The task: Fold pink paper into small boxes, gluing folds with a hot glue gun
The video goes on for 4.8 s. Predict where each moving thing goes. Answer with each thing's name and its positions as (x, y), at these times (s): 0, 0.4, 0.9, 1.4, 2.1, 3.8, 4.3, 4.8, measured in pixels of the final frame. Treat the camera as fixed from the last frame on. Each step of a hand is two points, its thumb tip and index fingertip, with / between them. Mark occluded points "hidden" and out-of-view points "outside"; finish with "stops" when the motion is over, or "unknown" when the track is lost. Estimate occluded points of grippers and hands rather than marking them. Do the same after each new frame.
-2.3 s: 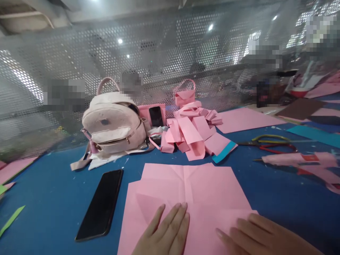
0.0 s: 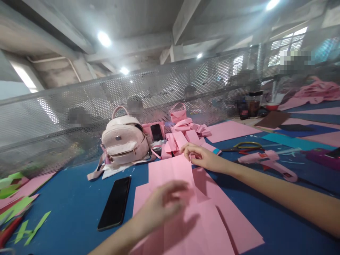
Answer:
creased pink paper sheet: (178, 212) (176, 208) (171, 203) (175, 208) (163, 217) (169, 180) (170, 182) (172, 182)
left hand: (183, 202)/(186, 183) (158, 180)/(154, 173) (151, 182)/(150, 179) (156, 189)/(157, 186) (148, 187)/(150, 183) unknown
right hand: (193, 160)/(191, 161) (185, 160)/(185, 158) (182, 183)/(185, 180) (181, 188)/(182, 186) (171, 193)/(174, 188) (179, 181)/(171, 182) (180, 177)/(176, 180) (180, 177)/(175, 180)

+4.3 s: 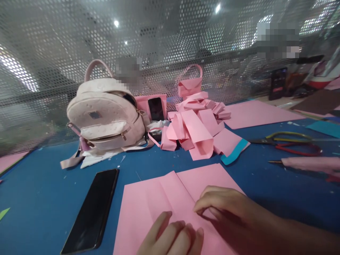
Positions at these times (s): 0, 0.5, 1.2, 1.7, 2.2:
creased pink paper sheet: (185, 221) (189, 224) (188, 222) (189, 223) (197, 221)

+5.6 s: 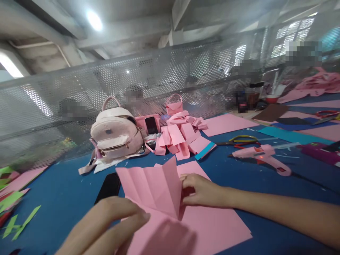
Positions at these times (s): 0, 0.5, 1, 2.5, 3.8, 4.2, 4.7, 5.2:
creased pink paper sheet: (161, 193) (158, 197) (155, 199) (134, 178) (114, 184) (113, 186) (112, 185) (115, 184)

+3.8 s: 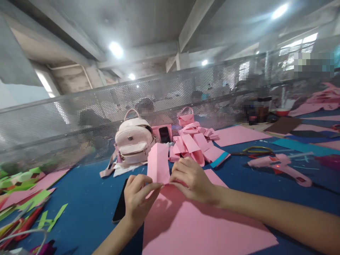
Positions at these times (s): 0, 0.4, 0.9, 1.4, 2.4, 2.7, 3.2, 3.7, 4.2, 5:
creased pink paper sheet: (160, 174) (159, 175) (157, 175) (161, 174) (161, 176) (164, 178) (174, 186) (175, 178) (181, 189) (179, 194)
left hand: (159, 183)/(162, 185) (161, 187)/(163, 191) (159, 187)/(162, 191) (159, 187)/(162, 190) (163, 193)/(164, 195) (162, 191)/(164, 194) (163, 199)/(168, 201) (147, 180)/(150, 180) (155, 185)/(158, 188) (154, 192)/(163, 191)
right hand: (170, 178)/(173, 183) (167, 183)/(169, 185) (170, 179)/(172, 182) (174, 177)/(175, 183) (177, 182)/(176, 185) (174, 186)/(176, 191) (178, 169)/(174, 166) (179, 163)/(176, 159) (182, 163)/(179, 154) (190, 180)/(183, 177)

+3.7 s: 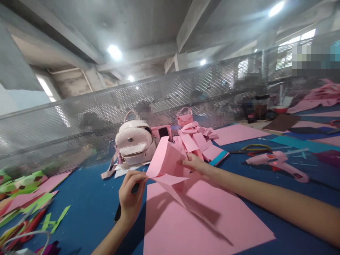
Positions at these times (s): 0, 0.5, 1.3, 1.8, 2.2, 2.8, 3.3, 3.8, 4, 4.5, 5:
creased pink paper sheet: (173, 177) (179, 187) (177, 192) (178, 193) (177, 191) (176, 187) (174, 185) stops
left hand: (145, 179)/(148, 179) (154, 184)/(157, 187) (153, 190)/(161, 189) (183, 223)/(189, 200) (183, 226)/(188, 200) (186, 219)/(190, 195) (185, 213)/(189, 192) (188, 214)/(189, 189) (188, 214)/(189, 188) (187, 212)/(188, 190) (186, 210)/(189, 191)
right hand: (177, 162)/(175, 158) (180, 162)/(177, 154) (188, 179)/(182, 176) (189, 181)/(181, 176) (190, 181)/(188, 181) (189, 179)/(200, 184) (187, 179)/(196, 186) (190, 178)/(197, 183) (189, 179)/(201, 187) (188, 180)/(197, 188) (186, 175)/(194, 182)

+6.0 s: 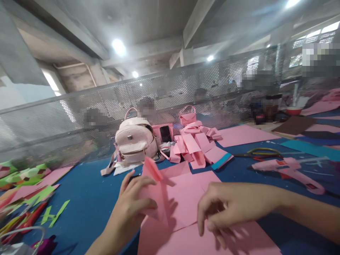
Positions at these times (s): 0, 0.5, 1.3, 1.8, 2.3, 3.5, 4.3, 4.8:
creased pink paper sheet: (173, 197) (173, 204) (172, 212) (182, 202) (183, 202) (183, 205) (182, 207) (173, 205)
left hand: (147, 198)/(156, 207) (148, 170)/(142, 180) (154, 175)/(153, 175) (152, 174)/(155, 173) (160, 187)/(160, 189) (164, 191)/(163, 194) (164, 192)/(162, 196) (166, 191)/(163, 189)
right hand: (207, 226)/(201, 239) (177, 174)/(169, 173) (187, 184)/(186, 184) (192, 174)/(201, 176) (192, 175)/(199, 177) (190, 177)/(198, 180) (189, 178)/(196, 180) (189, 182)/(194, 185)

